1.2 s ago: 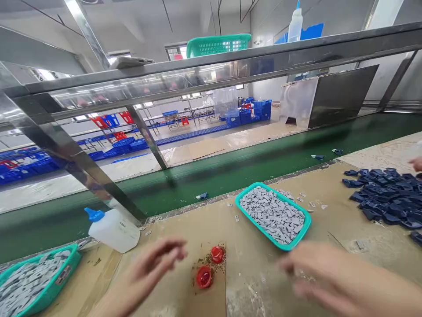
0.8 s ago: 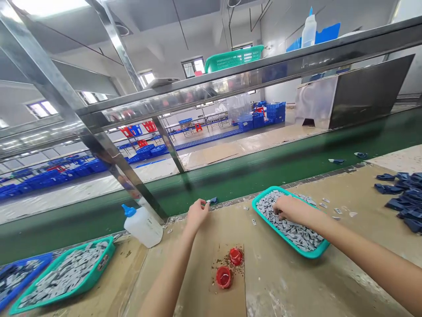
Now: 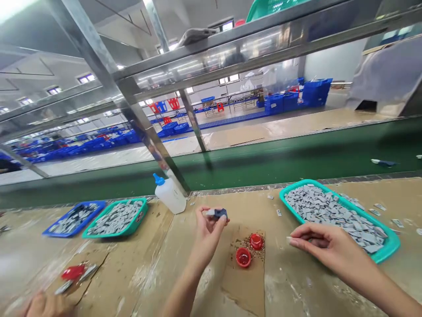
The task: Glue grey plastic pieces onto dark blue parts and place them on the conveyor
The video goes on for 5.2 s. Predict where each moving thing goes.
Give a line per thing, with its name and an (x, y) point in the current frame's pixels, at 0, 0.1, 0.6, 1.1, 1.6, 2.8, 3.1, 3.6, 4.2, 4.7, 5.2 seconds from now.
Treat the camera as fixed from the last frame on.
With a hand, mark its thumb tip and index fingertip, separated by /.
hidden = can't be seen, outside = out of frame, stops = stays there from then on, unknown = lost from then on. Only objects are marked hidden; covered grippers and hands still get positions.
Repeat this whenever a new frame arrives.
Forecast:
dark blue part with grey tip: (218, 214) (213, 228) (212, 256) (216, 254) (219, 254) (246, 261) (251, 261) (264, 248) (254, 216) (235, 178) (226, 177)
small grey plastic piece: (289, 240) (281, 244) (262, 234) (260, 236) (260, 236) (255, 262) (258, 263) hidden hidden hidden hidden
left hand: (223, 215)/(212, 209) (221, 231)/(210, 222) (219, 257)/(212, 248) (221, 258)/(215, 248) (224, 258)/(218, 253) (254, 267)/(244, 256) (257, 265)/(250, 260) (270, 257)/(264, 244) (266, 224)/(260, 211) (243, 182)/(239, 178) (269, 167)/(260, 168)
right hand: (292, 239)/(292, 242) (282, 244)/(283, 248) (263, 236)/(265, 239) (260, 235)/(263, 240) (259, 236)/(263, 240) (254, 261)/(261, 264) (257, 262)/(256, 260) (270, 254)/(270, 256) (322, 210)/(319, 211) (322, 207)/(323, 213) (281, 220)/(274, 221)

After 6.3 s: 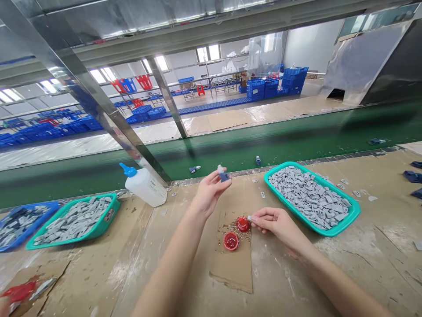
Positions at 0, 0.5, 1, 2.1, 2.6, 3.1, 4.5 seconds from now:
dark blue part with grey tip: (223, 173) (217, 241) (236, 241) (230, 223) (210, 205) hidden (184, 185)
dark blue part with grey tip: (258, 160) (258, 160) (258, 160) (258, 160) (258, 160) (258, 160) (215, 248)
small grey plastic piece: (250, 217) (248, 225) (244, 238) hidden hidden hidden hidden
small grey plastic piece: hidden hidden hidden hidden hidden (298, 194) (245, 222)
left hand: (231, 181)/(227, 169) (223, 243)/(213, 231) (242, 247)/(233, 234) (229, 229)/(228, 212) (210, 207)/(209, 196) (188, 182)/(188, 171) (216, 250)/(211, 242)
right hand: (253, 218)/(252, 222) (251, 226)/(251, 229) (248, 238)/(248, 242) (293, 194)/(286, 197) (306, 200)/(306, 199) (300, 194)/(302, 194) (246, 220)/(248, 226)

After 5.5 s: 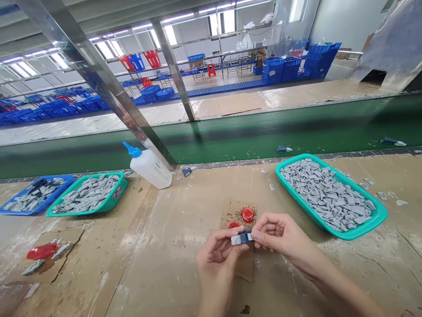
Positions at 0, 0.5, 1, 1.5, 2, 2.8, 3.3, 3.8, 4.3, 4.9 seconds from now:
dark blue part with grey tip: (241, 239) (238, 226) (220, 149) (208, 150) (208, 150) (208, 150) (208, 150) (208, 150) (208, 150) hidden
dark blue part with grey tip: (284, 150) (284, 150) (284, 150) (284, 150) (256, 143) (199, 236) (201, 239) (219, 241) (235, 242) (234, 179)
small grey plastic piece: hidden hidden hidden hidden hidden (253, 213) (248, 215) (248, 229) (246, 239) hidden
left hand: (246, 241)/(239, 235) (252, 234)/(242, 214) (229, 156)/(232, 144) (250, 146)/(251, 138) (250, 150)/(250, 146) (207, 239)/(194, 237) (214, 241)/(200, 239) (234, 244)/(221, 243) (243, 245)/(234, 246) (222, 191)/(220, 170)
right hand: (251, 234)/(256, 238) (258, 222)/(257, 229) unknown

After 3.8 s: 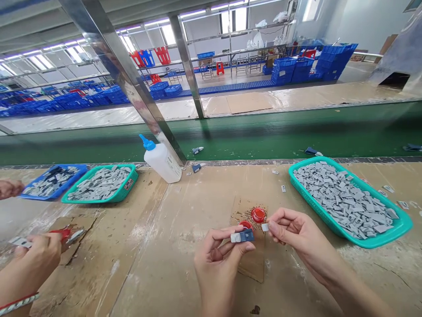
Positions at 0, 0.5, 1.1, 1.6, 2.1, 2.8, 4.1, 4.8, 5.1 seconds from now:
dark blue part with grey tip: (242, 236) (259, 238) (257, 174) (264, 135) (208, 147) stops
dark blue part with grey tip: (313, 151) (313, 151) (313, 151) (313, 151) (281, 143) (220, 221) (253, 237) (239, 207) (232, 169)
small grey plastic piece: (265, 227) (263, 237) hidden hidden hidden hidden hidden hidden hidden
small grey plastic piece: hidden hidden hidden hidden hidden (277, 207) (264, 239) hidden hidden
left hand: (250, 241)/(237, 238) (260, 243)/(251, 242) (237, 188)/(235, 166) (240, 153)/(251, 139) (264, 150)/(271, 149) (222, 225)/(209, 218) (264, 244)/(252, 236) (254, 212)/(244, 197) (243, 170)/(243, 160)
right hand: (268, 223)/(269, 230) (263, 231)/(267, 237) (330, 188)/(321, 184) (316, 176)/(314, 180) (318, 179)/(313, 180) (279, 209)/(277, 213) (265, 236)/(268, 242) (324, 193)/(315, 196) (316, 188)/(318, 192)

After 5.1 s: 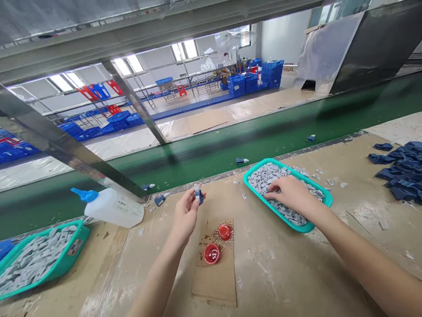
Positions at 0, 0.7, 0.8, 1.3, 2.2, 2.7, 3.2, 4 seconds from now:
dark blue part with grey tip: (198, 194) (204, 170) stops
dark blue part with grey tip: (242, 160) (242, 160) (225, 161) (153, 238) (173, 292) (197, 286) (213, 288) (212, 175)
small grey plastic piece: hidden hidden hidden (234, 226) (226, 240) (223, 268) (235, 272) hidden
left hand: (200, 197)/(200, 186) (225, 165)/(228, 158) (227, 167)/(230, 160) (191, 223)/(189, 212) (211, 274)/(196, 271) (229, 275)/(212, 267) (242, 281)/(228, 273) (213, 180)/(214, 167)
right hand: (268, 194)/(271, 196) (266, 190)/(265, 192) (264, 189)/(265, 191) (234, 227)/(236, 227) (227, 242)/(232, 244) (225, 267)/(229, 269) (232, 277)/(238, 271) (270, 193)/(272, 196)

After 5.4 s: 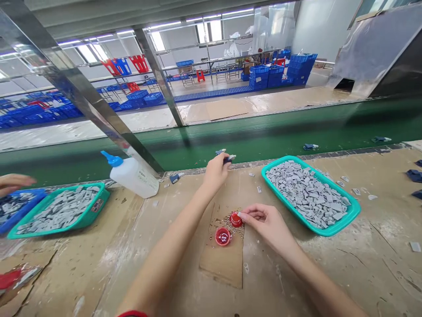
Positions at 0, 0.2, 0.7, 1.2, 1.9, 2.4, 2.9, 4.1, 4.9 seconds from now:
dark blue part with grey tip: (228, 158) (206, 183) (200, 247) (224, 244) (248, 224) (265, 168) (232, 142) (212, 158) (212, 158)
dark blue part with grey tip: (311, 146) (311, 146) (311, 146) (311, 146) (311, 146) (311, 146) (311, 146) (185, 231) (220, 244)
small grey plastic piece: (239, 214) (239, 217) (238, 221) (236, 235) (248, 227) hidden hidden hidden hidden
small grey plastic piece: hidden hidden hidden hidden hidden hidden hidden (239, 218) (236, 239)
left hand: (228, 165)/(231, 159) (209, 186)/(208, 179) (209, 242)/(201, 232) (232, 241)/(227, 227) (252, 235)/(247, 214) (257, 173)/(261, 171) (237, 151)/(234, 143) (191, 232)/(187, 224) (232, 244)/(221, 236)
right hand: (240, 215)/(242, 217) (240, 216)/(241, 219) (240, 222)/(241, 224) (239, 235)/(241, 235) (249, 228)/(252, 227) (300, 187)/(298, 187) (296, 185)/(295, 190) (240, 217)/(242, 220) (238, 237)/(242, 240)

